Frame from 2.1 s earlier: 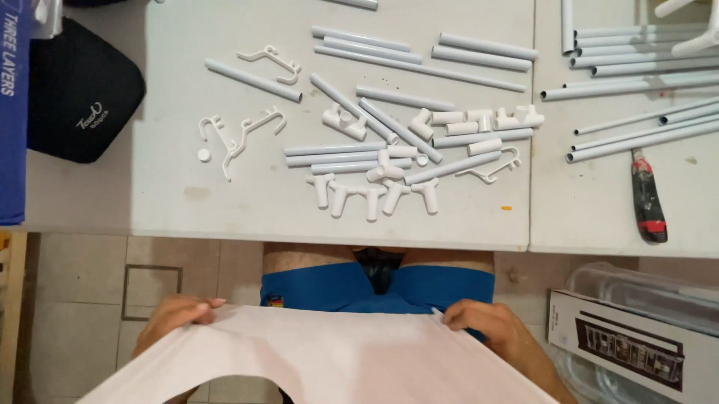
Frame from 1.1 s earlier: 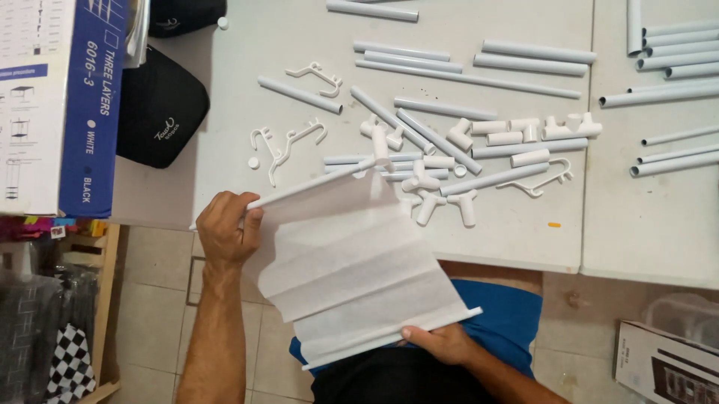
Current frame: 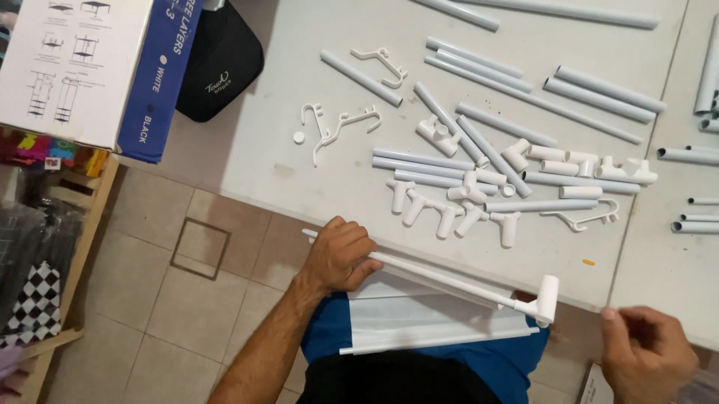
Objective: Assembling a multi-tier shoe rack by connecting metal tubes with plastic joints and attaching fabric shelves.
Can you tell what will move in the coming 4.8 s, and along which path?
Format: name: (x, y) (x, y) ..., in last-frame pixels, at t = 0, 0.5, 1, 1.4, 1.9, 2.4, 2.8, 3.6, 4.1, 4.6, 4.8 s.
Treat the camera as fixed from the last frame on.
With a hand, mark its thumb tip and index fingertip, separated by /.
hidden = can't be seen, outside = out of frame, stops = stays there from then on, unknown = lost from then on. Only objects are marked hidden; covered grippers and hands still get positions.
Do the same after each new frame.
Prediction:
white fabric shelf with side rods: (433, 309) (403, 300) (390, 299) (377, 298) (368, 288) (355, 311) (401, 214) (378, 137) (372, 138) (370, 132) (367, 132)
white plastic corner connector: (507, 224) (507, 224) (507, 224) (507, 224) (507, 224) (507, 224) hidden hidden (514, 226) (455, 248) (447, 253)
left hand: (382, 264)/(368, 255) (357, 284)/(343, 272) (347, 268)/(333, 260) (344, 263)/(331, 258) (340, 264)/(327, 259) (278, 239)/(266, 237) (330, 99)/(329, 92) (324, 221)/(338, 217) (444, 252)/(445, 240) (438, 240)/(435, 238) (436, 243)/(432, 240)
right hand: (612, 305)/(626, 310) (403, 209)/(426, 194) (467, 196)/(478, 177) (514, 320)/(517, 318) (410, 296)/(412, 294) (375, 395)/(360, 379) (427, 316)/(421, 304) (494, 244)/(492, 227) (511, 232)/(522, 212) (460, 247)/(453, 237) (455, 254)/(443, 242)

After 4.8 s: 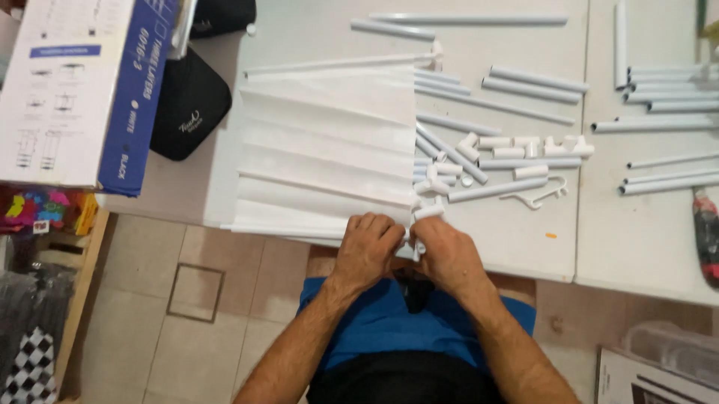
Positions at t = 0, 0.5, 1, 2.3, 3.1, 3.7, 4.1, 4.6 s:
white fabric shelf with side rods: (326, 146) (322, 144) (320, 139) (321, 137) (322, 137) (324, 137) (323, 138) (343, 152)
white plastic corner connector: (418, 247) (452, 238) (461, 216) (457, 212) (449, 225) (450, 227) (448, 232) (490, 242)
left hand: (404, 238)/(401, 236) (422, 235)/(420, 226) (417, 217)/(411, 216) (424, 218)/(415, 213) (426, 224)/(416, 226) (430, 229)/(414, 227) (428, 233)/(414, 232) (366, 232)/(369, 232)
right hand: (426, 246)/(412, 236) (433, 233)/(440, 228) (481, 216)/(449, 210) (445, 219)/(453, 191) (429, 231)/(434, 210) (440, 232)/(440, 216) (436, 234)/(439, 224) (469, 243)/(477, 218)

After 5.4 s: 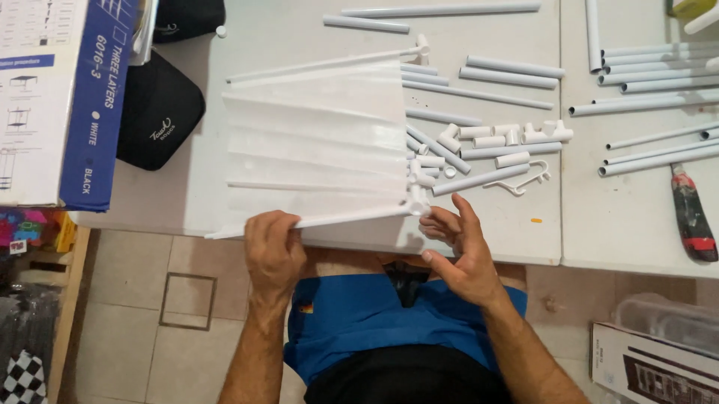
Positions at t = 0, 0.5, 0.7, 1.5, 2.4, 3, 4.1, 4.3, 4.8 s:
white fabric shelf with side rods: (317, 146) (306, 121) (306, 130) (315, 157) (365, 166) (366, 150) (454, 233) (439, 272) (449, 296)
white plastic corner connector: (416, 204) (350, 143) (386, 185) (424, 222) (474, 211) (494, 213) (718, 129) (686, 171) (694, 182)
long thin white metal tube: (444, 89) (444, 89) (444, 89) (518, 97) (481, 153) (534, 169) outside outside outside
left hand: (297, 221)/(298, 222) (262, 189)/(254, 193) (278, 200)/(271, 205) (313, 241)/(321, 234) (360, 75)/(363, 59) (327, 8)/(335, 17) (239, 134)/(177, 17) (241, 153)/(207, 61) (275, 197)/(249, 106)
right hand: (425, 253)/(456, 195) (418, 254)/(414, 243) (446, 213)/(448, 197) (608, 124)/(589, 109) (473, 209)/(467, 209) (495, 214)/(493, 201) (699, 161)/(718, 116) (681, 188)/(684, 153) (683, 194)/(689, 166)

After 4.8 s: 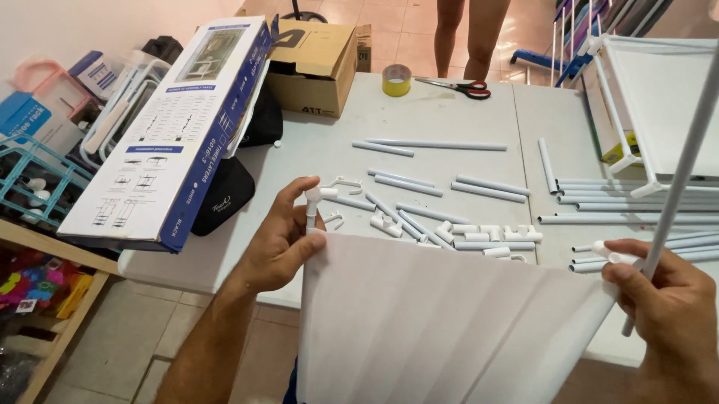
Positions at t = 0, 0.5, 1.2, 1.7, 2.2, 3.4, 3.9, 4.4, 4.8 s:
white fabric shelf with side rods: (444, 331) (463, 320) (408, 326) (399, 328) (396, 330) (395, 332) (394, 335) (395, 339) (394, 341)
white plastic corner connector: (613, 256) (624, 245) (522, 254) (489, 250) (489, 248) (489, 249) (483, 246) hidden hidden
long thin white metal tube: (682, 180) (642, 322) (504, 214) (463, 253) (454, 254) (460, 257) (463, 255) stops
left hand: (321, 240)/(317, 180) (328, 251)/(320, 187) (321, 224)/(324, 206) (331, 221)/(340, 212) (334, 220)/(343, 217) (345, 231)/(346, 225) (348, 236)/(350, 234) (354, 242)/(355, 237) (354, 243)/(354, 238)
right hand: (608, 264)/(608, 246) (627, 252)/(615, 247) (521, 262)/(516, 249) (482, 264)/(483, 260) (472, 261)/(475, 263) (478, 262)/(483, 263) (471, 263)/(481, 261) (464, 263)/(475, 264) (460, 260)/(476, 263)

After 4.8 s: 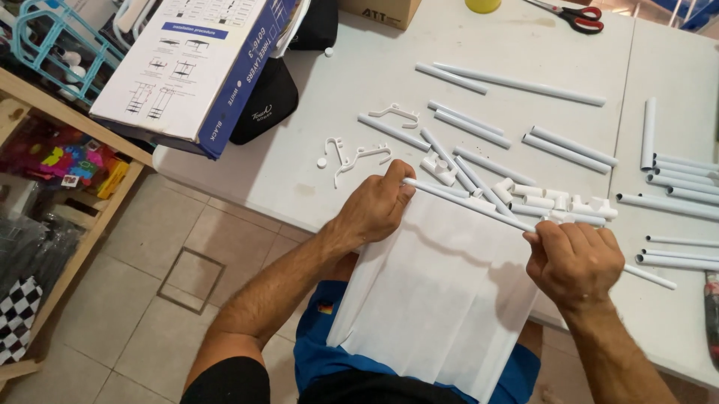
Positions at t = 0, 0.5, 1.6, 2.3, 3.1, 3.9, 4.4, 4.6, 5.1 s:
white fabric shelf with side rods: (433, 299) (435, 300) (438, 291) (435, 284) (445, 297) (431, 289) (489, 182) (514, 137) (564, 93)
white plastic corner connector: hidden hidden (561, 222) (574, 222) (590, 232) (555, 227) hidden hidden hidden
long thin white metal tube: (536, 231) (529, 237) (502, 204) (472, 177) (489, 187) (487, 190) (448, 64) hidden hidden
left hand: (410, 188)/(409, 181) (415, 191)/(412, 185) (396, 173)/(395, 169) (372, 162)/(365, 154) (522, 189)/(533, 173) (337, 298)/(339, 295) (348, 198)/(351, 201) (368, 141)/(369, 151) (386, 36)/(382, 51)
right hand: (530, 230)/(544, 237) (528, 231)/(527, 242) outside (563, 237)/(574, 211) (581, 241)/(581, 219) (493, 360)/(500, 356) (588, 276)/(586, 262) (635, 206)/(630, 196) outside

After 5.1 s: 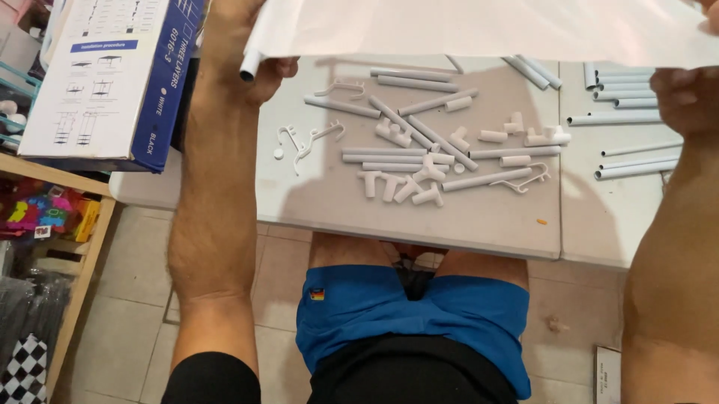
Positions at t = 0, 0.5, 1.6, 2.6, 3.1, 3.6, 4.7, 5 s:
white fabric shelf with side rods: (472, 25) (453, 42) (401, 40) (417, 48) (420, 73) stops
left hand: (283, 5)/(282, 21) (311, 45)/(293, 64) (327, 66)/(336, 59) (321, 77)/(331, 71) (326, 91)/(326, 87) (219, 145)/(218, 107) (297, 164)/(306, 157) (331, 165)/(333, 156)
right hand: (706, 34)/(670, 9) (604, 55)/(610, 21) (496, 50)/(499, 35) (539, 89)/(537, 76) (523, 111)/(531, 92) unknown

